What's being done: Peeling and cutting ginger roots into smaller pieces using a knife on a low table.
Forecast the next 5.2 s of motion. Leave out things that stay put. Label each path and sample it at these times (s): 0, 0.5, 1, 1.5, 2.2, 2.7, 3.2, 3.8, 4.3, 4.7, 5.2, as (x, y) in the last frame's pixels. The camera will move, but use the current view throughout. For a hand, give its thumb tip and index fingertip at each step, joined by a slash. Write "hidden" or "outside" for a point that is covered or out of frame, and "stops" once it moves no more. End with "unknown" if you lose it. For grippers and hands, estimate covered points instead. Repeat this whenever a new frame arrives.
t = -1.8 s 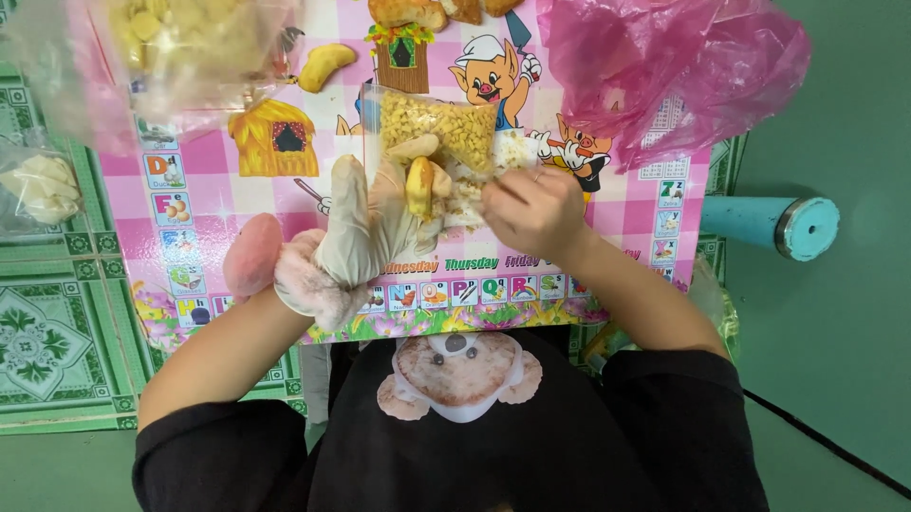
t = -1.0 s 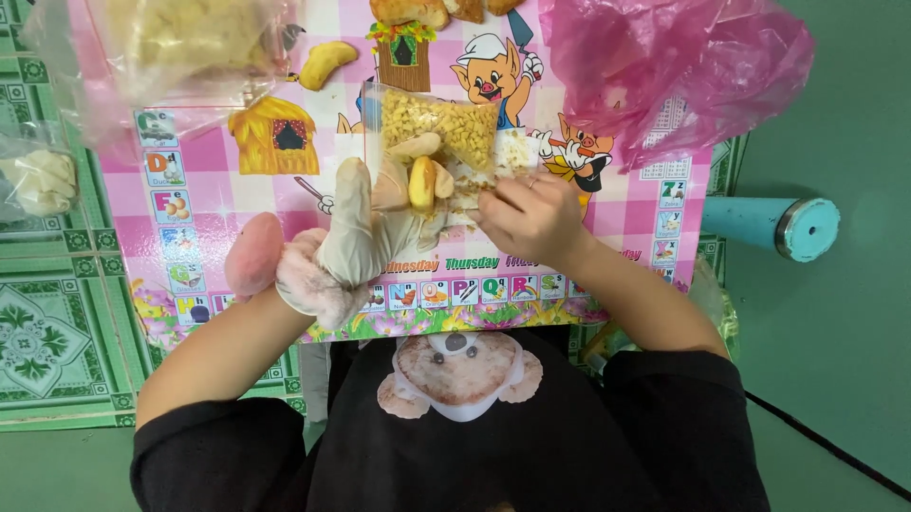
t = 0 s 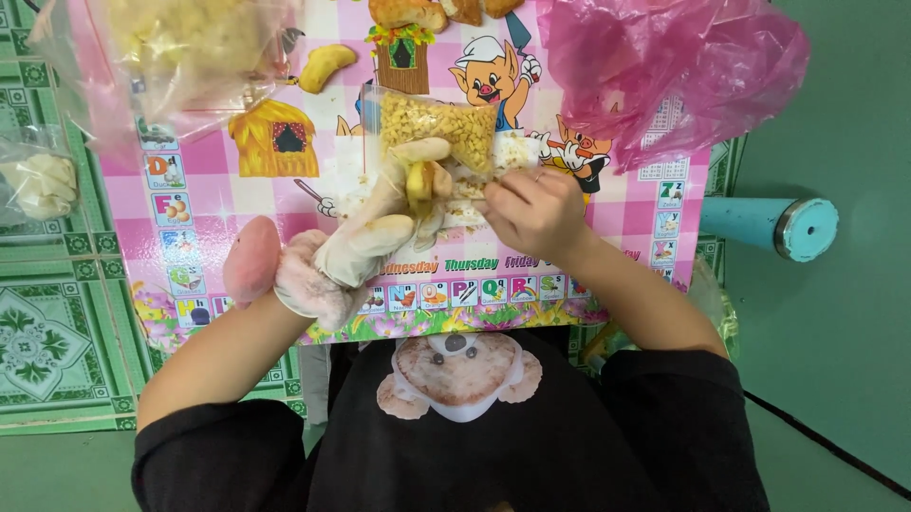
left hand: (405, 235)/(436, 144) (411, 229)/(430, 142) (392, 226)/(427, 142) (389, 217)/(427, 141) (391, 218)/(429, 142) (392, 211)/(433, 139) (390, 215)/(431, 142) (391, 216)/(438, 142) (399, 212)/(439, 143) (395, 210)/(441, 144) (401, 220)/(443, 146)

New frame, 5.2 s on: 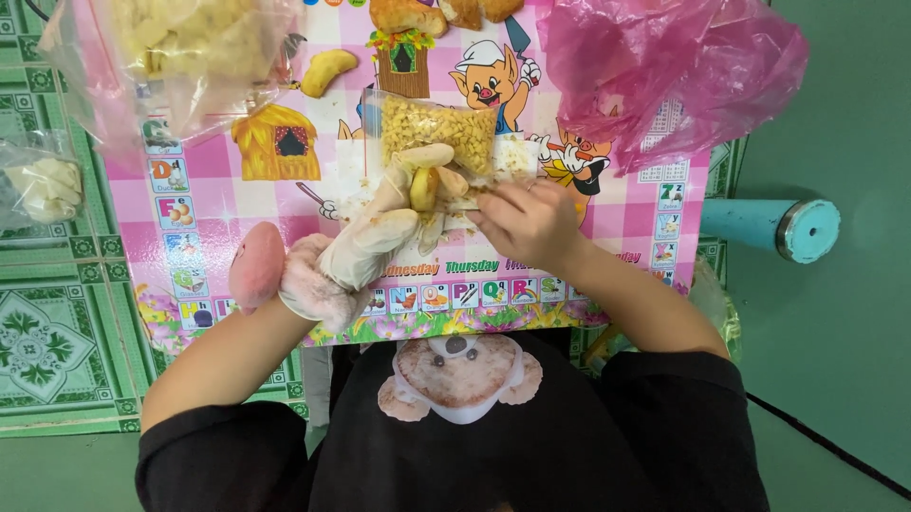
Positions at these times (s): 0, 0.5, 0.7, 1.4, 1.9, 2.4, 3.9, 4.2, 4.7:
small paring knife: (461, 209) (461, 194) (463, 205) (465, 197) (468, 185) stops
left hand: (402, 222)/(444, 149) (391, 196)/(415, 160) (408, 214)/(444, 145) (401, 219)/(447, 145) (403, 223)/(449, 151) (411, 211)/(458, 153) (412, 210)/(454, 157) (410, 209)/(447, 156) (366, 269)/(359, 251)
right hand: (474, 209)/(485, 199) (475, 203)/(487, 196) (475, 207)/(487, 200) (479, 202)/(492, 195) (482, 198)/(494, 195) (478, 193)/(491, 188) (482, 188)/(493, 187) stops

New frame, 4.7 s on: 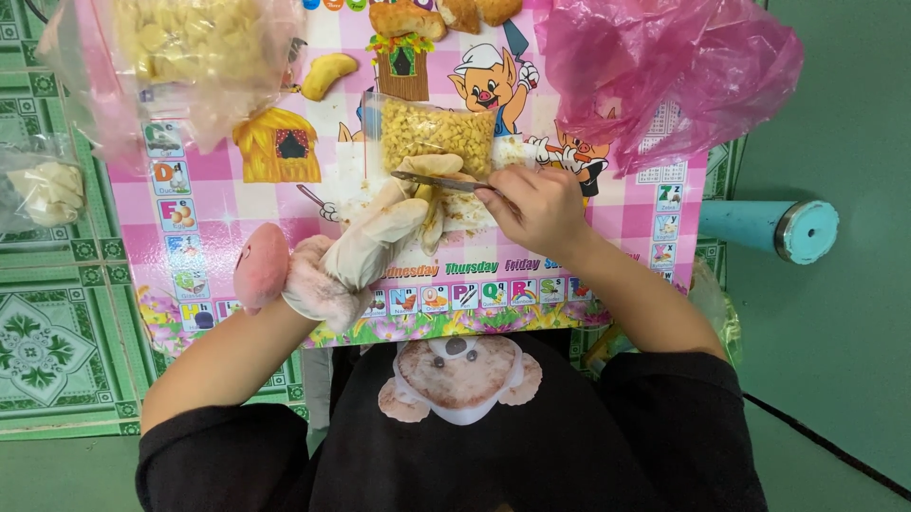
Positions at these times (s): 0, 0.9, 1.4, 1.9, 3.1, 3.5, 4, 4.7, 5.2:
left hand: (366, 271)/(358, 254) (387, 262)/(384, 225) (447, 228)/(449, 162) (449, 233)/(456, 171) (451, 232)/(445, 193) (448, 229)/(443, 190) (449, 225)/(440, 197) (446, 228)/(437, 207) (448, 224)/(438, 205)

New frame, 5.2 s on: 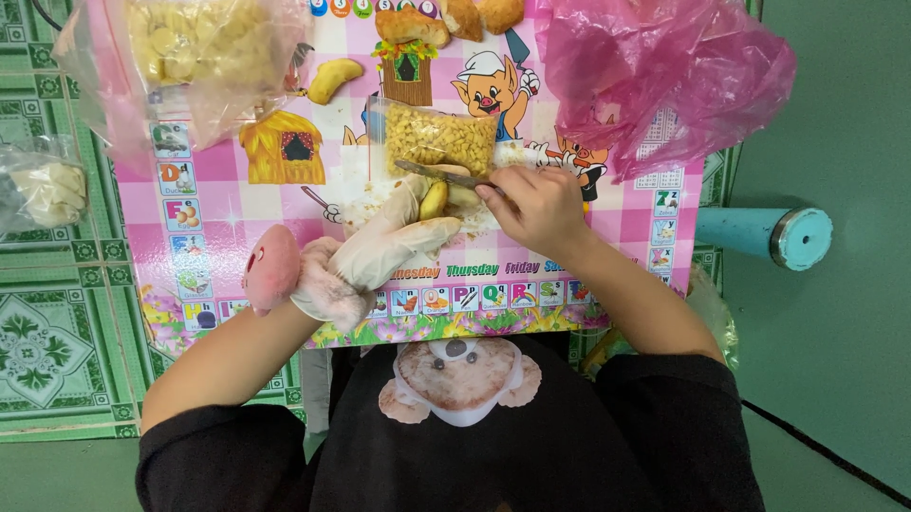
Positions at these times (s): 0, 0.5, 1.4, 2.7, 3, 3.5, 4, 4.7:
small paring knife: (464, 181) (462, 192) (463, 189) (463, 190) (464, 194) stops
left hand: (454, 226)/(445, 207) (453, 227)/(458, 186) (454, 225)/(459, 176) (457, 226)/(458, 189) (456, 226)/(465, 182) stops
right hand: (481, 187)/(492, 184) (474, 195)/(487, 192) (476, 192)/(488, 189) (473, 194)/(489, 191) (472, 198)/(489, 195) (470, 204)/(486, 201) (471, 201)/(487, 197) (474, 198)/(488, 195)

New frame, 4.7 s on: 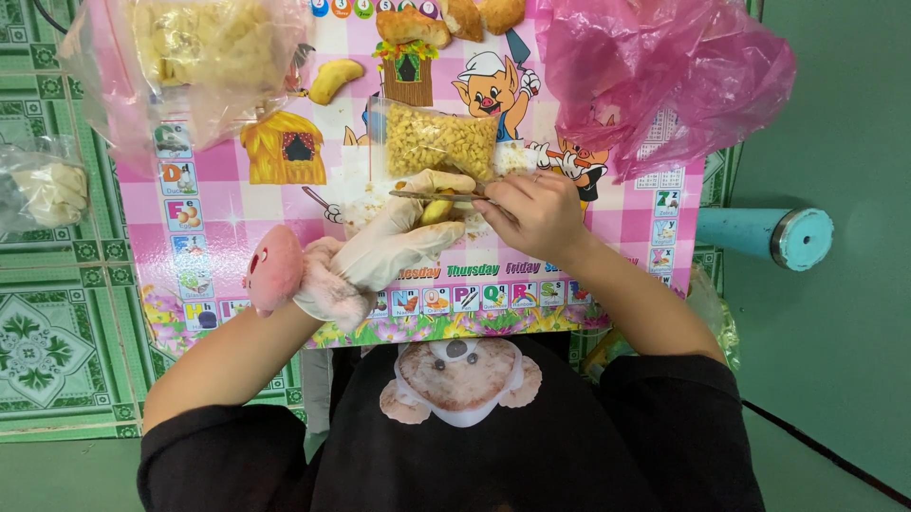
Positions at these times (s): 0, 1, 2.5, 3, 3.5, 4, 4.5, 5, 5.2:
left hand: (464, 231)/(469, 184) (460, 229)/(466, 189) (461, 230)/(472, 207) (465, 237)/(469, 193) (464, 234)/(471, 193) (456, 230)/(467, 205) (455, 236)/(464, 193) stops

